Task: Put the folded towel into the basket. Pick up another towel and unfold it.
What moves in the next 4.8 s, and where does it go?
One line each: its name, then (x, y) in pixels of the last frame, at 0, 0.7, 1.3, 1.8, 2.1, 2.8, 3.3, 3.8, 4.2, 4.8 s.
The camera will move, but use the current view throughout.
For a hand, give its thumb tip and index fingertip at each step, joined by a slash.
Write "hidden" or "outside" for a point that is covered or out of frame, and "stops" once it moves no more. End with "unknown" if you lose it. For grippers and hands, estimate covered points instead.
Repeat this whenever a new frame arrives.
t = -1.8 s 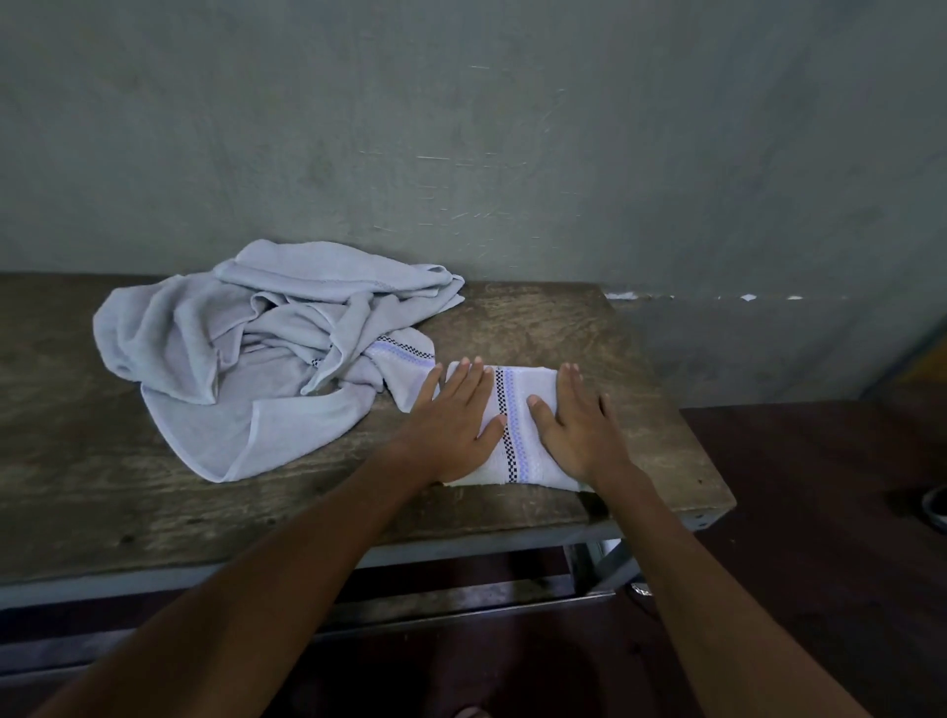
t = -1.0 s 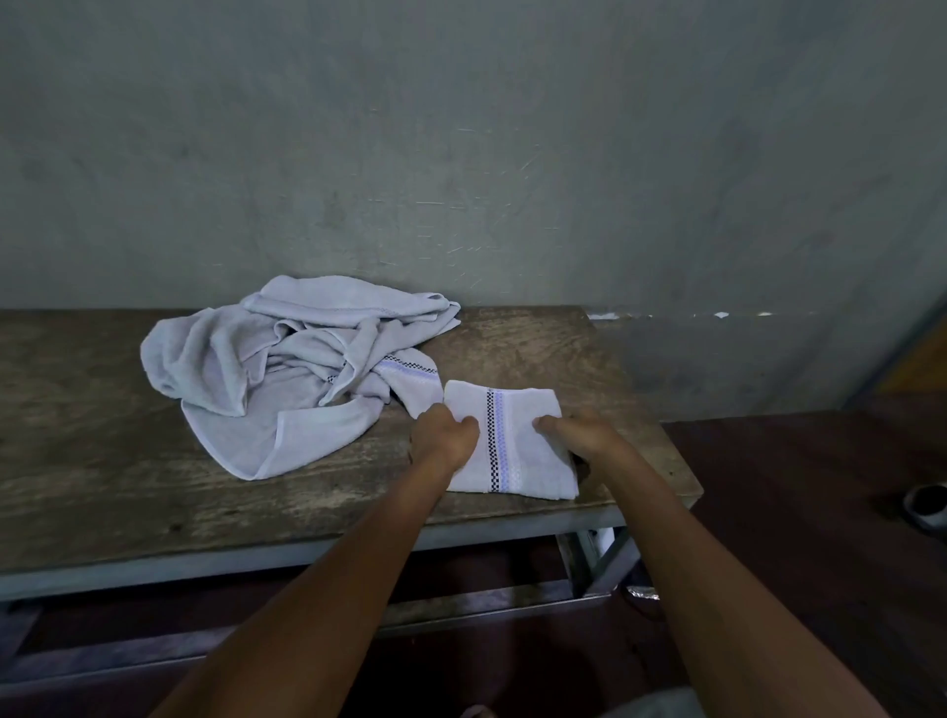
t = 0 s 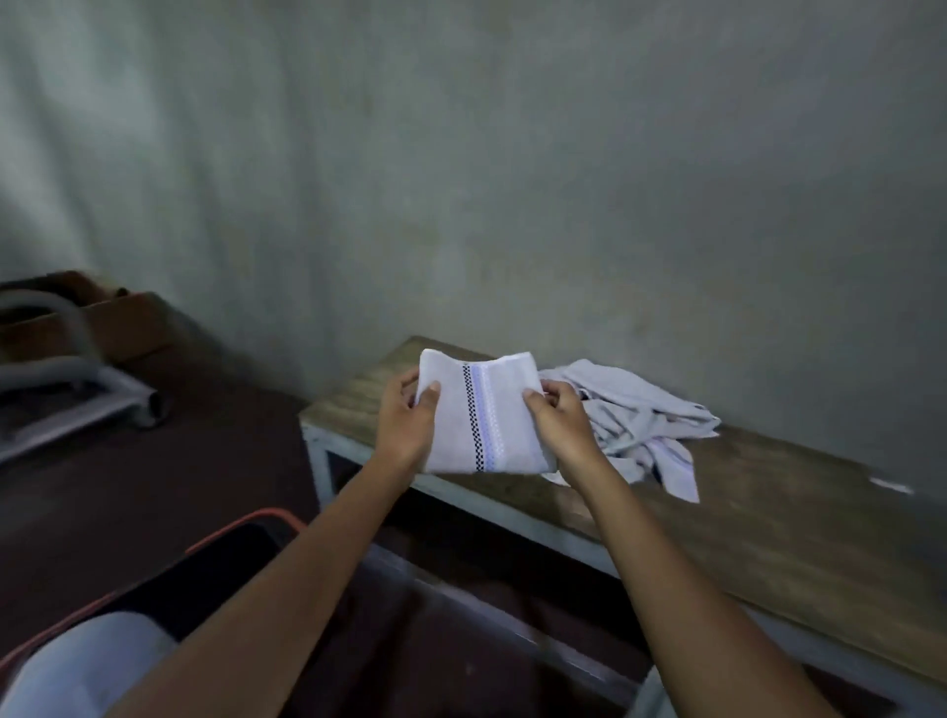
white towel with checkered and lilac stripe: (482, 415) (143, 637) (164, 694) (161, 693) (173, 695) (173, 695) hidden hidden hidden hidden
white towel with checkered and lilac stripe: (633, 422) (633, 422) (633, 422) (633, 422) (633, 422) (633, 422) (633, 422) (633, 422) (599, 441) (590, 453)
left hand: (434, 383)/(426, 375) (64, 659)/(69, 644) (108, 704)/(100, 710) (135, 685)/(118, 677) (154, 697)/(128, 699) (132, 536)/(124, 539) (394, 475)/(385, 470) (581, 457)/(578, 445) (585, 458)/(586, 454) (554, 483)/(554, 485)
right hand: (529, 389)/(532, 386) (187, 591)/(193, 583) (197, 654)/(201, 654) (164, 683)/(188, 641) (180, 676)/(219, 630) (189, 503)/(205, 488) (449, 466)/(464, 472) (641, 484)/(648, 490) (625, 473)/(623, 467) (610, 498)/(601, 495)

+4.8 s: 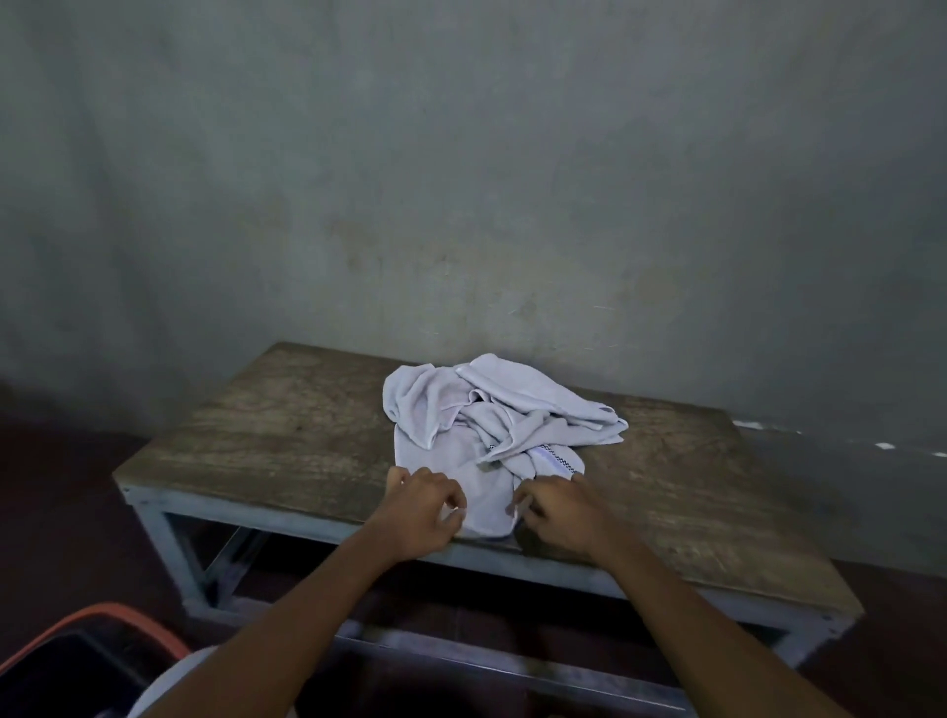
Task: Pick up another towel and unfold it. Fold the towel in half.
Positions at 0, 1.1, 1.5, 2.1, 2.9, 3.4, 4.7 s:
white towel with checkered and lilac stripe: (496, 452) (517, 387) (514, 381) (500, 399) (536, 356) (559, 305) (661, 331)
left hand: (461, 503)/(461, 502) (505, 199)/(504, 207) (492, 206)/(490, 208) (536, 168)/(521, 196) (511, 256)/(486, 278) (456, 110)/(455, 119) outside
right hand: (523, 504)/(513, 501) (550, 228)/(553, 219) (549, 245)/(551, 246) (557, 157)/(553, 160) (694, 44)/(705, 49) outside outside

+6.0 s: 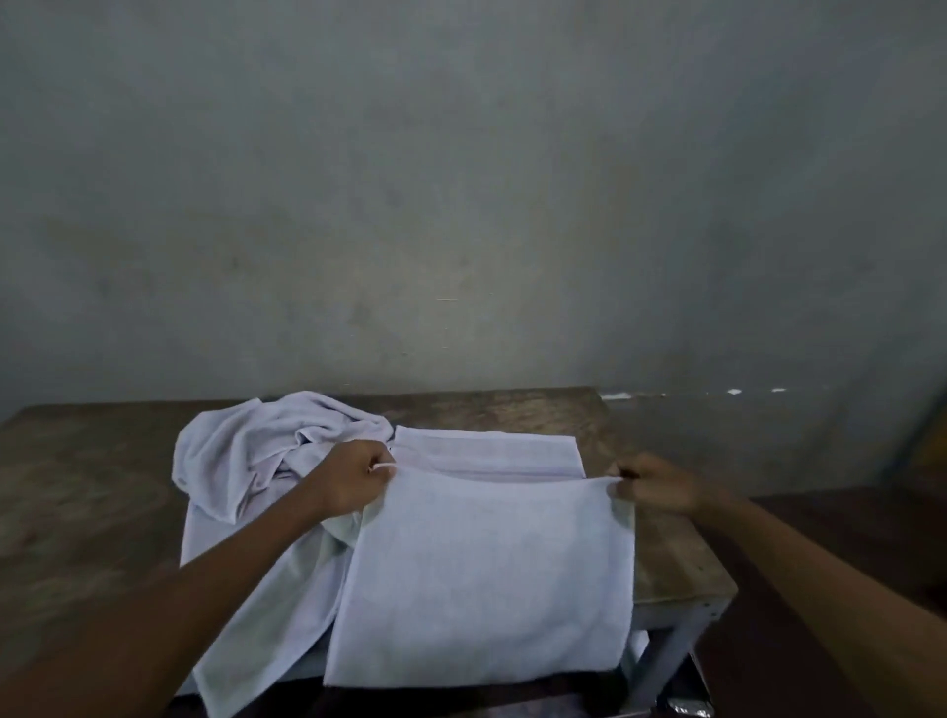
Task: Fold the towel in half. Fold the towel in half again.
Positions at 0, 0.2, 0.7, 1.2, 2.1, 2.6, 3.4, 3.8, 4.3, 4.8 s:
white towel with checkered and lilac stripe: (488, 563) (494, 523) (495, 534) (494, 525) (497, 349) (510, 408) (536, 500) (540, 504) (546, 533) (543, 540)
left hand: (392, 460)/(386, 479) (405, 415)/(409, 424) (411, 436)/(409, 436) (414, 426)/(409, 426) (321, 228)/(306, 220) (264, 162)/(251, 154) (397, 343)/(402, 344) (433, 387)/(431, 389) (446, 489)/(449, 475) (430, 597)/(435, 571)
right hand: (615, 489)/(615, 499) (595, 437)/(593, 442) (564, 441)/(556, 428) (565, 434)/(564, 434) (696, 231)/(698, 236) (728, 169)/(737, 177) (683, 350)/(682, 355) (654, 405)/(648, 402) (677, 498)/(676, 496) (683, 597)/(672, 578)

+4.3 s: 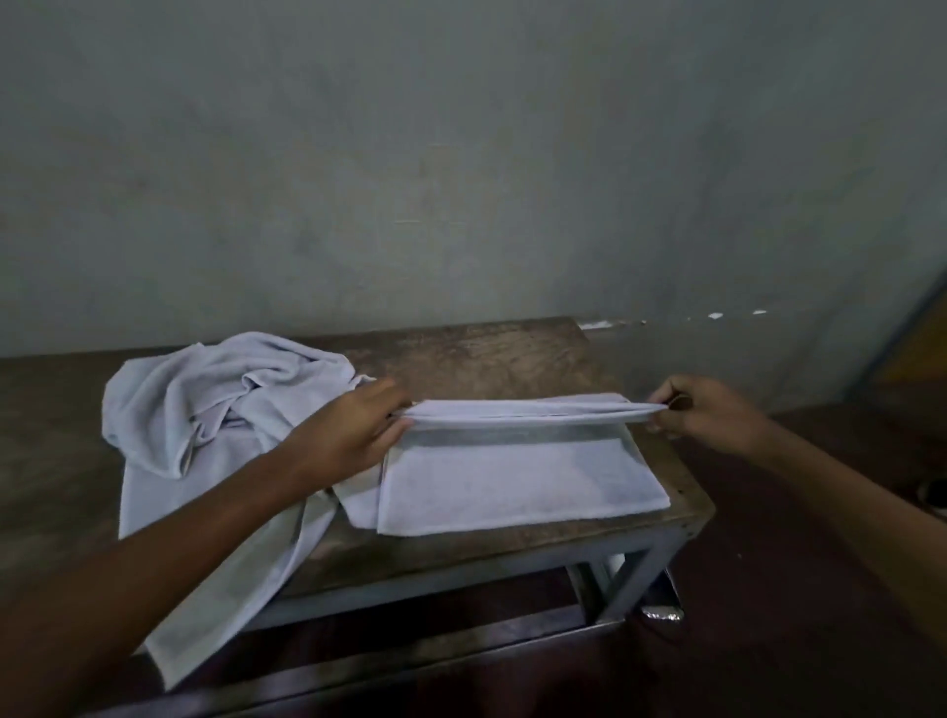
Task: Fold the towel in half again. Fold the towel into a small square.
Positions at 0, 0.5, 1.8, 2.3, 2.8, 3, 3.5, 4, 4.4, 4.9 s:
white towel with checkered and lilac stripe: (521, 466) (518, 474) (549, 465) (524, 480) (523, 480) (519, 482) (518, 481) (479, 469) (462, 476) (468, 489)
left hand: (410, 427)/(415, 413) (400, 540)/(404, 512) (410, 389)/(405, 409) (479, 427)/(466, 401) (617, 506)/(590, 474) (679, 543)/(645, 505) (657, 481)/(649, 480) (439, 475)/(442, 466) (407, 511)/(385, 507) (392, 508)/(383, 506)
right hand: (658, 423)/(657, 421) (662, 520)/(651, 502) (682, 393)/(678, 405) (576, 427)/(579, 407) (623, 423)/(615, 415) (622, 427)/(619, 424) (623, 405)/(626, 409) (477, 380)/(480, 387) (429, 429)/(411, 426) (434, 432)/(429, 427)

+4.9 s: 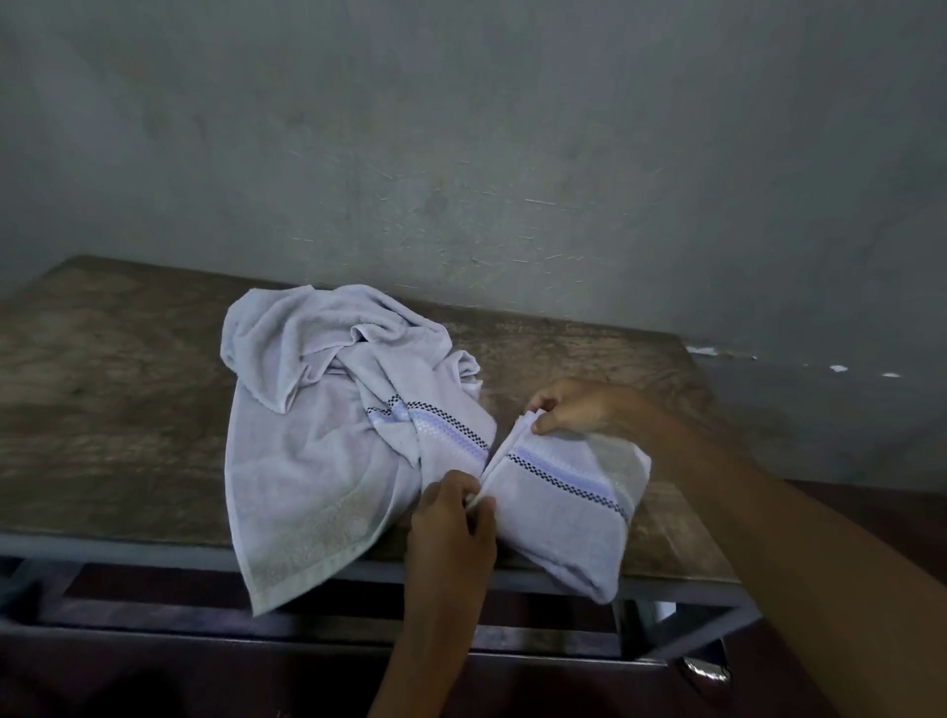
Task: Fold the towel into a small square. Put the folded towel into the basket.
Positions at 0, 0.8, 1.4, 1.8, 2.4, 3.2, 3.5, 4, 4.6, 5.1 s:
white towel with checkered and lilac stripe: (562, 496) (623, 506) (627, 504) (625, 507) (634, 508) (634, 490) stops
left hand: (487, 497)/(478, 492) (560, 407)/(554, 415) (576, 552)/(568, 545) (593, 549)/(582, 574) (591, 484)/(587, 480) (676, 464)/(657, 428) (676, 463)/(653, 428) (673, 459)/(649, 428) stops
right hand: (531, 427)/(524, 420) (625, 461)/(618, 427) (580, 471)/(567, 436) (574, 469)/(566, 432) (673, 461)/(650, 440) (685, 558)/(680, 555) (681, 545)/(675, 549) (692, 545)/(689, 521) (697, 552)/(712, 553) (683, 541)/(684, 538)

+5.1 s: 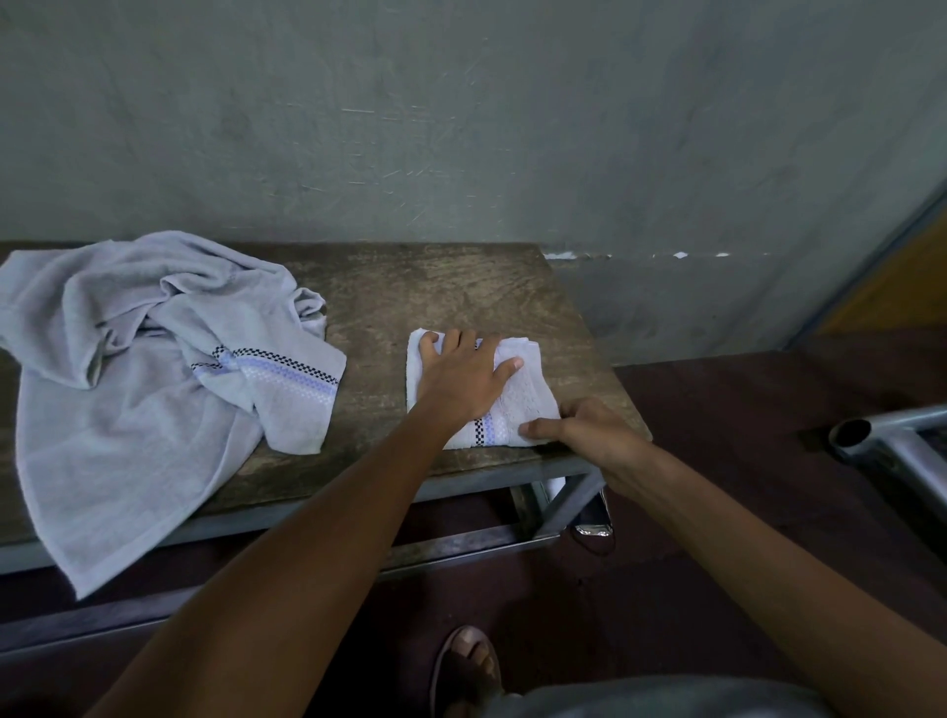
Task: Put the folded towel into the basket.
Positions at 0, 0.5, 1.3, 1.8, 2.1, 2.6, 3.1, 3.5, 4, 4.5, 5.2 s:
white towel with checkered and lilac stripe: (479, 391) (482, 391) (478, 391) (470, 388) (277, 357) hidden hidden outside outside outside hidden
left hand: (513, 354)/(496, 334) (502, 347)/(487, 338) (435, 370)/(412, 334) (421, 362)/(419, 362) (190, 333)/(198, 323) unknown
right hand: (518, 426)/(522, 424) (541, 456)/(553, 459) (508, 363)/(527, 345) (496, 359)/(497, 361) (343, 299)/(352, 322) unknown

